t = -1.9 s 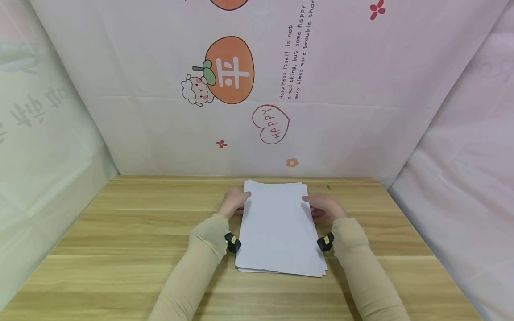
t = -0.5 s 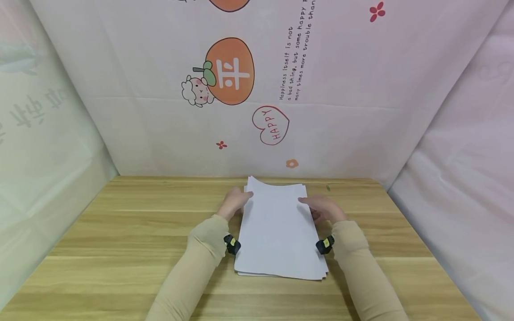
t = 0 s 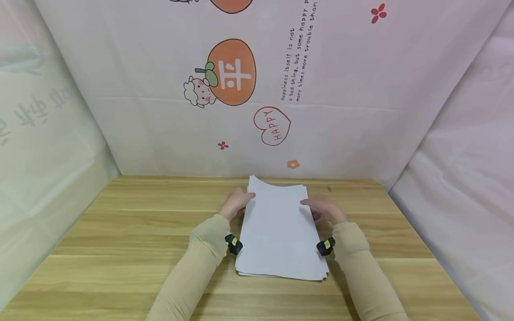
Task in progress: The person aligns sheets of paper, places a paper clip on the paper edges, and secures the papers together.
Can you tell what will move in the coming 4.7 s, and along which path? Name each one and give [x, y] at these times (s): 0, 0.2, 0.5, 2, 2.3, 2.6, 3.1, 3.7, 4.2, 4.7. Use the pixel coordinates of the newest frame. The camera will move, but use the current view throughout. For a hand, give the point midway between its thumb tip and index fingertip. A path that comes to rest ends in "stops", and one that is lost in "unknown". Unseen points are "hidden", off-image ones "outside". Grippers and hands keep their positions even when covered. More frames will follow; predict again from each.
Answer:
stack of white paper sheets: [279, 229] [280, 229] [280, 230] [279, 230] [279, 230] [278, 230] [278, 227] [276, 219] [275, 214] [275, 208]
left hand: [256, 197] [256, 199] [257, 199] [256, 200] [254, 204] [253, 204] [253, 199] [251, 192] [250, 188] [252, 184]
right hand: [308, 206] [308, 206] [308, 206] [308, 204] [309, 208] [310, 212] [311, 210] [310, 201] [310, 195] [312, 189]

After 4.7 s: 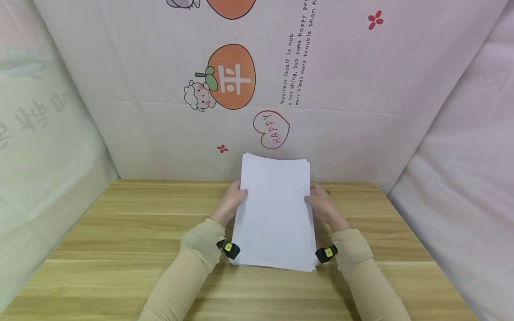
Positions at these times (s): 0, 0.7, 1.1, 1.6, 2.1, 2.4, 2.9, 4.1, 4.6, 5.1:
stack of white paper sheets: [275, 211] [276, 204] [276, 199] [278, 194] [278, 189] [279, 186] stops
left hand: [251, 187] [253, 181] [253, 178] [253, 174] stops
right hand: [311, 192] [314, 183] [316, 180] [318, 175] [319, 172] [320, 170] [318, 170] stops

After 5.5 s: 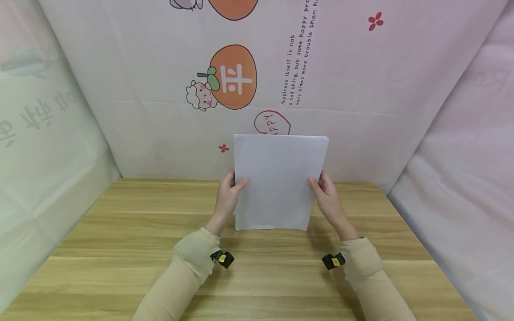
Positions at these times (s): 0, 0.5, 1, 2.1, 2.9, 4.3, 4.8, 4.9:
left hand: [251, 175] [250, 179] [249, 180] [246, 180] [241, 186] [242, 192] stops
right hand: [316, 173] [314, 175] [313, 175] [307, 175] [303, 185] [300, 195] [299, 198] [300, 201]

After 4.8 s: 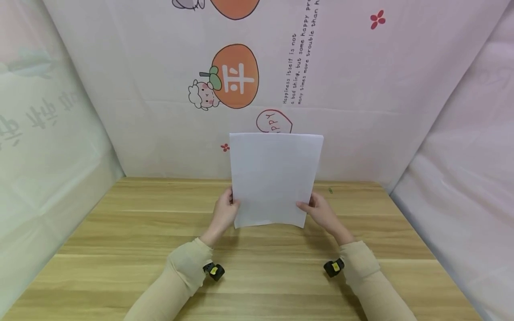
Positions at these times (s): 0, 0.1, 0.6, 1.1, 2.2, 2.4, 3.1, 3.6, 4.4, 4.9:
left hand: [244, 194] [245, 195] [243, 206] [242, 208] [246, 195] [247, 190] [245, 185] [245, 185] [242, 176] [246, 173]
right hand: [301, 197] [301, 200] [302, 210] [302, 212] [302, 199] [304, 189] [305, 185] [306, 184] [314, 169] [317, 161]

